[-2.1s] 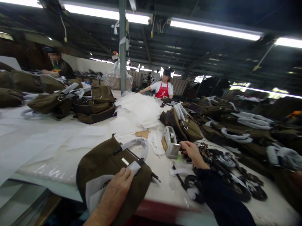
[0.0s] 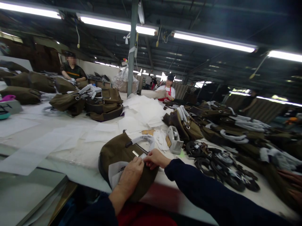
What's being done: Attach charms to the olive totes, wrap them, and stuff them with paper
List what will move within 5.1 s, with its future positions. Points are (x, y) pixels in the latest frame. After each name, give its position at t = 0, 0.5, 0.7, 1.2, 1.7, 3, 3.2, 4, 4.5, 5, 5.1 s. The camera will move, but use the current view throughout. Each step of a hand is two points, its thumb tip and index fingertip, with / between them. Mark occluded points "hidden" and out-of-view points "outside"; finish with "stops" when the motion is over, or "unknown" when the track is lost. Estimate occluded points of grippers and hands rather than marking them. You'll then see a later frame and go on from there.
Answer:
olive tote bag: (127, 166) (127, 166) (127, 166) (128, 165) (125, 155) (132, 165) stops
white wrapping paper strip: (120, 169) (120, 168) (119, 167) (132, 162) (129, 162) (128, 171) (128, 171) (128, 175) (128, 174) (129, 176) (130, 176)
left hand: (140, 167)/(144, 166) (141, 166)/(143, 166) (141, 164)/(142, 166) (142, 157)/(142, 158) (141, 158)/(142, 160) (125, 170)/(127, 168) (122, 171)/(124, 158) (119, 183)/(124, 182) (117, 183)/(125, 180) (121, 187)/(123, 186) (126, 182)/(123, 186)
right hand: (144, 160)/(146, 162) (143, 164)/(149, 164) (146, 165)/(150, 164) (145, 159)/(144, 154) (144, 159)/(146, 157) (133, 161)/(132, 163) (133, 167)/(133, 165) (133, 168)/(134, 170) (134, 167)/(135, 170) (138, 180)/(137, 176) (138, 181)/(137, 176)

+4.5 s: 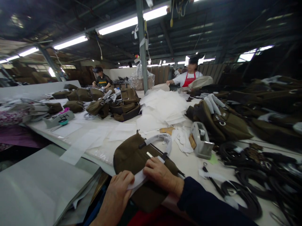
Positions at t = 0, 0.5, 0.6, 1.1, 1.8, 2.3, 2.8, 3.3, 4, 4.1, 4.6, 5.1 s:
white wrapping paper strip: (139, 179) (139, 181) (140, 182) (145, 181) (150, 174) (148, 179) (147, 180) (146, 178) (144, 180) (145, 181) (144, 179) (145, 178)
piece of clear tape: hidden hidden hidden hidden hidden hidden (207, 142) (203, 154) (145, 184) (145, 184) (145, 181) (145, 179)
left hand: (127, 187)/(134, 185) (130, 192)/(132, 192) (134, 188)/(132, 192) (135, 187)/(135, 183) (146, 176)/(144, 166) (145, 180)/(143, 169) (143, 182)/(142, 170) (143, 181)/(141, 170) (142, 183)/(141, 170) (142, 183)/(141, 170) (142, 177)/(139, 167) (144, 177)/(141, 168)
right hand: (145, 173)/(147, 175) (148, 188)/(148, 183) (147, 190)/(148, 183) (163, 205)/(164, 217) (164, 183)/(164, 190) (211, 140)/(211, 145) (207, 140)/(209, 143) (201, 151)/(207, 156) (146, 182)/(152, 191) (146, 182)/(152, 190) (156, 181)/(157, 181) (147, 184)/(145, 182)

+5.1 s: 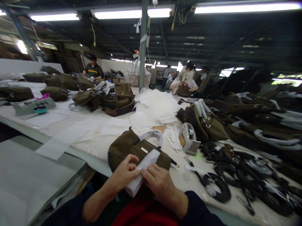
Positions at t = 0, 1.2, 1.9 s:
olive tote bag: (137, 162) (141, 156) (152, 150)
white wrapping paper strip: (143, 171) (149, 163) (168, 147)
left hand: (142, 169)/(138, 162) (114, 155)/(114, 151) (113, 157)/(113, 151)
right hand: (145, 176)/(142, 174) (156, 145)/(155, 146) (167, 126)/(171, 130)

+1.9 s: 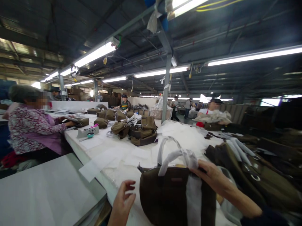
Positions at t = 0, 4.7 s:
olive tote bag: (176, 195) outside
white wrapping paper strip: (193, 196) outside
left hand: (137, 192)/(137, 185) outside
right hand: (191, 168)/(195, 174) outside

